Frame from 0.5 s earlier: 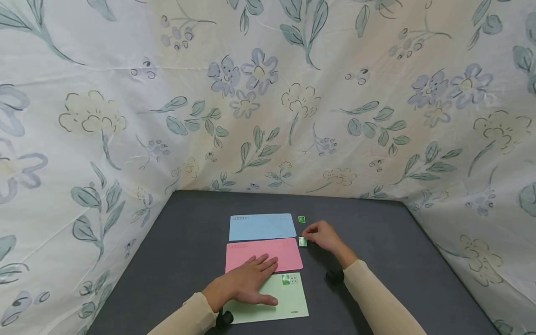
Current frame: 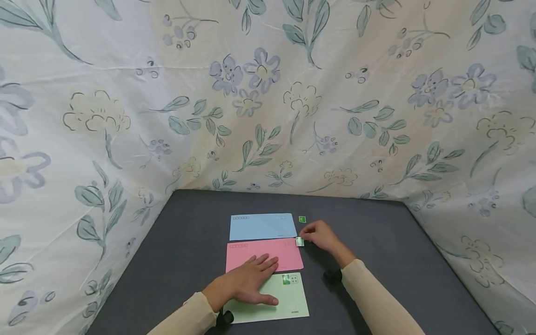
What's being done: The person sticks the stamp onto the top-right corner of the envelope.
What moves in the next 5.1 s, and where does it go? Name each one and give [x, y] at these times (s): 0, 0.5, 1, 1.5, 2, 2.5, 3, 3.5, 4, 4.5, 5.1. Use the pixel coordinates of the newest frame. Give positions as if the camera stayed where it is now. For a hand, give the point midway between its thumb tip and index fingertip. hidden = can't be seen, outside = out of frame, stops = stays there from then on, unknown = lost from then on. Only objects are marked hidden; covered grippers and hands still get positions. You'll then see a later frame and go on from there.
green postage stamp: [300, 242] [297, 242] [293, 241] [292, 243] [289, 245] [286, 245] [284, 243] stops
right hand: [303, 236] [300, 236] [296, 236] [295, 237] [292, 239] [288, 239] [286, 237] [283, 237] stops

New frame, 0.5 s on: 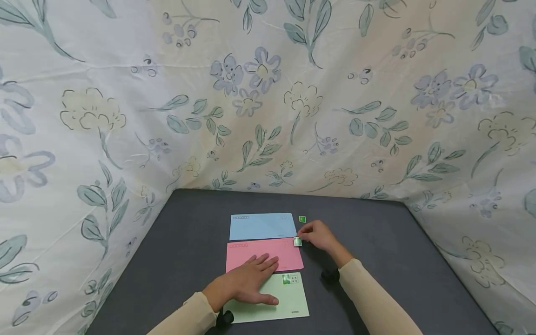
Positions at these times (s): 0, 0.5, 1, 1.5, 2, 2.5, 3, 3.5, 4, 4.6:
green postage stamp: [297, 242] [294, 242] [292, 244] [289, 245] [286, 245] [284, 243] stops
right hand: [301, 236] [296, 236] [296, 238] [292, 239] [289, 239] [286, 237] [283, 237] stops

